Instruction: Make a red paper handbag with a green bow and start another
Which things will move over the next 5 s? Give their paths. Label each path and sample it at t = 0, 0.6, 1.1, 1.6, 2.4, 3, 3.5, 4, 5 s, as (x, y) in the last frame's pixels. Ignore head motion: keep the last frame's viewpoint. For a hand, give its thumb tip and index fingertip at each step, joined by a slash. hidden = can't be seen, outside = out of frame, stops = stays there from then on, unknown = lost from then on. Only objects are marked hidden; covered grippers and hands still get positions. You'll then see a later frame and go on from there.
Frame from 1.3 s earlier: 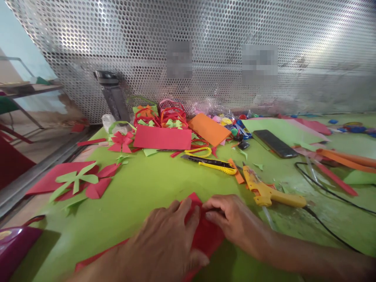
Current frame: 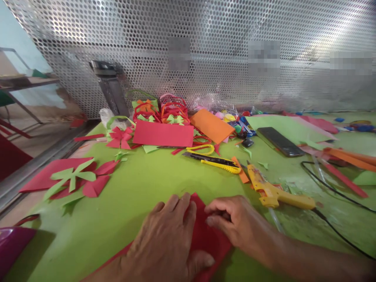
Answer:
red paper sheet: (199, 239) (199, 237) (196, 245) (195, 247) (195, 245) (195, 244) (196, 242) (195, 244) (153, 255)
left hand: (213, 255)/(196, 214) (201, 251)/(199, 212) (204, 263)/(199, 209) (207, 264)/(200, 211) (215, 273)/(200, 211) outside/(201, 210) outside/(195, 208) outside/(198, 210) outside/(193, 231)
right hand: (207, 220)/(204, 224) (206, 218)/(200, 219) (206, 214)/(202, 221) (204, 213)/(197, 216) (206, 213)/(197, 216) (204, 213)/(197, 215) (204, 213)/(196, 215) (202, 214)/(195, 211) (203, 216)/(197, 211)

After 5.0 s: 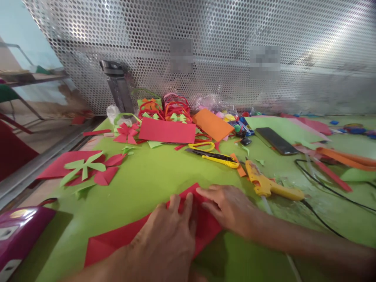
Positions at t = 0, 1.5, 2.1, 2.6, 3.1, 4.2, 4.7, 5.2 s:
red paper sheet: (159, 235) (157, 239) (161, 247) (164, 237) (164, 234) (163, 233) (185, 243) (178, 249)
left hand: (200, 269)/(194, 217) outside/(204, 241) (204, 268)/(198, 247) (183, 245)/(194, 225) outside/(206, 237) unknown
right hand: (203, 203)/(198, 200) (210, 215)/(203, 202) (208, 211)/(207, 205) (195, 202)/(201, 195) (196, 195)/(205, 190) (224, 225)/(239, 221) (197, 213)/(201, 214) (152, 227)/(156, 227)

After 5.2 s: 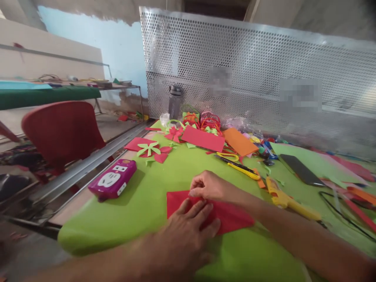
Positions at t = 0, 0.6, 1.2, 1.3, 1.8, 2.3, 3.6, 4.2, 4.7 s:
red paper sheet: (209, 212) (206, 215) (204, 201) (204, 200) (205, 203) (207, 202) (208, 194) (204, 194) (202, 182)
left hand: (220, 259)/(222, 222) (192, 257)/(201, 219) (194, 220)/(199, 197) (219, 238)/(210, 198) (216, 277)/(205, 204) (205, 261)/(205, 199) (219, 216)/(211, 184) (191, 209)/(188, 182) (198, 237)/(200, 192)
right hand: (192, 195)/(193, 196) (190, 194)/(194, 196) (218, 204)/(210, 191) (219, 204)/(209, 191) (219, 203)/(211, 190) (217, 203)/(209, 189) (219, 194)/(212, 184) (220, 194)/(212, 185) (219, 216)/(212, 203)

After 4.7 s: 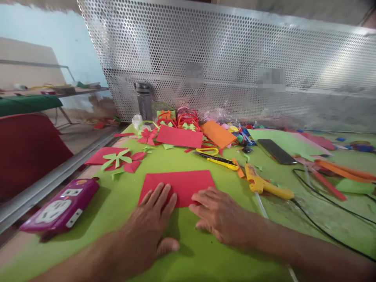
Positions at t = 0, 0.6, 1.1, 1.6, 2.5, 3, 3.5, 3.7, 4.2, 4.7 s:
red paper sheet: (178, 188) (177, 187) (178, 187) (192, 186) (192, 185) (187, 186) (189, 187) (184, 188) (185, 187) (188, 188)
left hand: (176, 252)/(177, 199) (174, 254)/(184, 205) (173, 245)/(184, 203) unknown
right hand: (196, 223)/(190, 209) (208, 222)/(196, 206) (230, 215)/(223, 206) (202, 203)/(197, 206) (202, 205)/(198, 207) (201, 205)/(200, 210) (203, 205)/(197, 212) (201, 198)/(195, 197) (200, 201)/(199, 182) (211, 187)/(214, 183)

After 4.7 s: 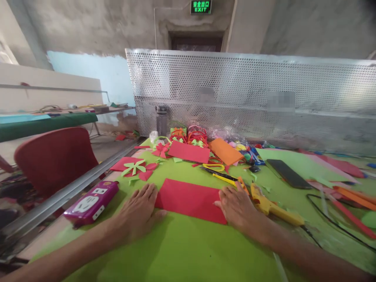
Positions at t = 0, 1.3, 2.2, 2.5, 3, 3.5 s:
red paper sheet: (193, 201) (195, 191) (197, 190) (196, 193) (198, 186) (190, 206)
left hand: (165, 210)/(160, 188) (189, 196)/(194, 201) (193, 195)/(197, 197) (203, 199)/(201, 203) (156, 185)/(162, 188) (178, 212)/(179, 196)
right hand: (215, 202)/(219, 199) (211, 203)/(203, 197) (215, 196)/(207, 197) (216, 198)/(209, 202) (223, 189)/(215, 191) (199, 221)/(202, 211)

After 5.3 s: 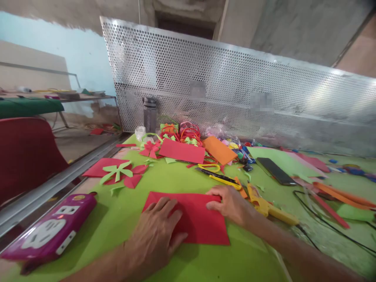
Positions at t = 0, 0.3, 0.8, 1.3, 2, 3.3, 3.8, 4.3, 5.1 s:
red paper sheet: (188, 217) (186, 209) (189, 186) (191, 194) (192, 192) (179, 207) (173, 226) (182, 222) (182, 223)
left hand: (179, 230)/(181, 218) (174, 205)/(174, 177) (159, 172)/(170, 179) (162, 179)/(167, 184) (167, 188)/(164, 162) (139, 179)/(156, 185) (161, 216)/(170, 203) (197, 278)/(194, 228) (150, 254)/(155, 244)

